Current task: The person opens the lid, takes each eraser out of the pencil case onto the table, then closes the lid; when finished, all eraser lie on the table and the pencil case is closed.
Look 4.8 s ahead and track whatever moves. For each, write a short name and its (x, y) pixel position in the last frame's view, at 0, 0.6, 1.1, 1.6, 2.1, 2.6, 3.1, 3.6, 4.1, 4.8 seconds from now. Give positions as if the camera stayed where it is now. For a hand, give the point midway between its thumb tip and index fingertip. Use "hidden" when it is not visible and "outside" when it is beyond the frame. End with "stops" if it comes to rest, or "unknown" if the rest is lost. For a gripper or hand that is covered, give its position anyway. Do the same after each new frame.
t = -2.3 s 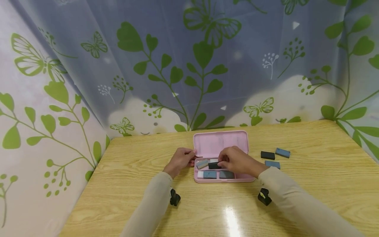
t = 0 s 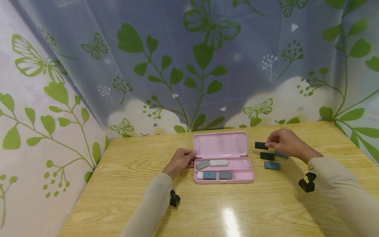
right hand: (262, 144) (265, 145) (267, 145) (268, 144) (261, 145) (251, 147) (240, 153) (231, 158) (225, 162) (224, 163)

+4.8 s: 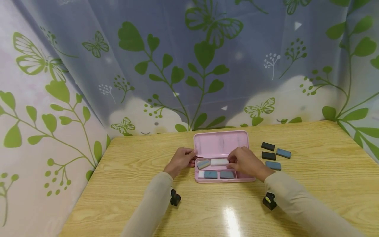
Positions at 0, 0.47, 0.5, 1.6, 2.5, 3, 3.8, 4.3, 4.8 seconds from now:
long white eraser: (220, 162) (220, 162) (220, 162) (225, 162) (247, 155) (268, 154) (293, 161) (294, 164) (295, 165)
right hand: (225, 163) (225, 162) (224, 162) (230, 161) (252, 155) (271, 155) (295, 162) stops

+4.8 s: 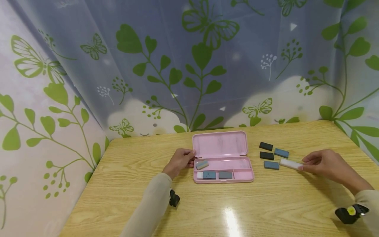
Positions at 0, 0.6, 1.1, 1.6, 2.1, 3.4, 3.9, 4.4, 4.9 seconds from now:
right hand: (294, 163) (281, 161) (265, 162) (244, 163) (227, 168) (213, 172) stops

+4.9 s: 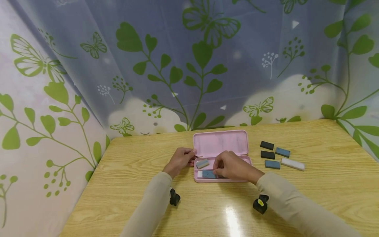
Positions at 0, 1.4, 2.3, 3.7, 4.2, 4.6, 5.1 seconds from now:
blue eraser: (209, 174) (242, 160) (269, 165) (278, 175) stops
right hand: (213, 170) (245, 157) (270, 162) (280, 170) (273, 167) (255, 164) (231, 160)

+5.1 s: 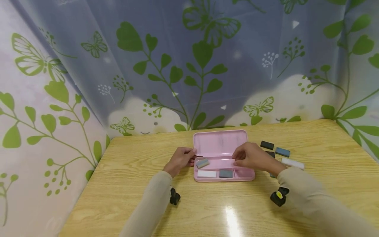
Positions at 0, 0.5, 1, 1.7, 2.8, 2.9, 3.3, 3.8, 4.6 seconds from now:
pale gray-green eraser: (203, 163) (203, 163) (203, 163) (202, 163) (202, 164) (202, 164) (205, 162) (213, 159) (232, 154)
right hand: (231, 159) (213, 159) (206, 159) (204, 160) (204, 161) (205, 161) (208, 160) (216, 157) (235, 153)

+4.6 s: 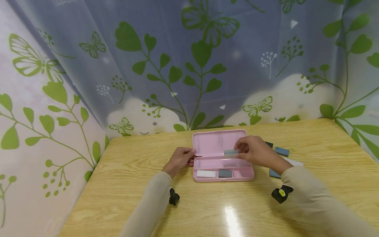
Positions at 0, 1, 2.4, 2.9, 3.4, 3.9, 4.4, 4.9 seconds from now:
pale gray-green eraser: (232, 153) (270, 147) (301, 154) stops
right hand: (234, 153) (269, 148) (299, 154) (300, 154) (291, 150) (263, 155) (235, 162) (219, 168)

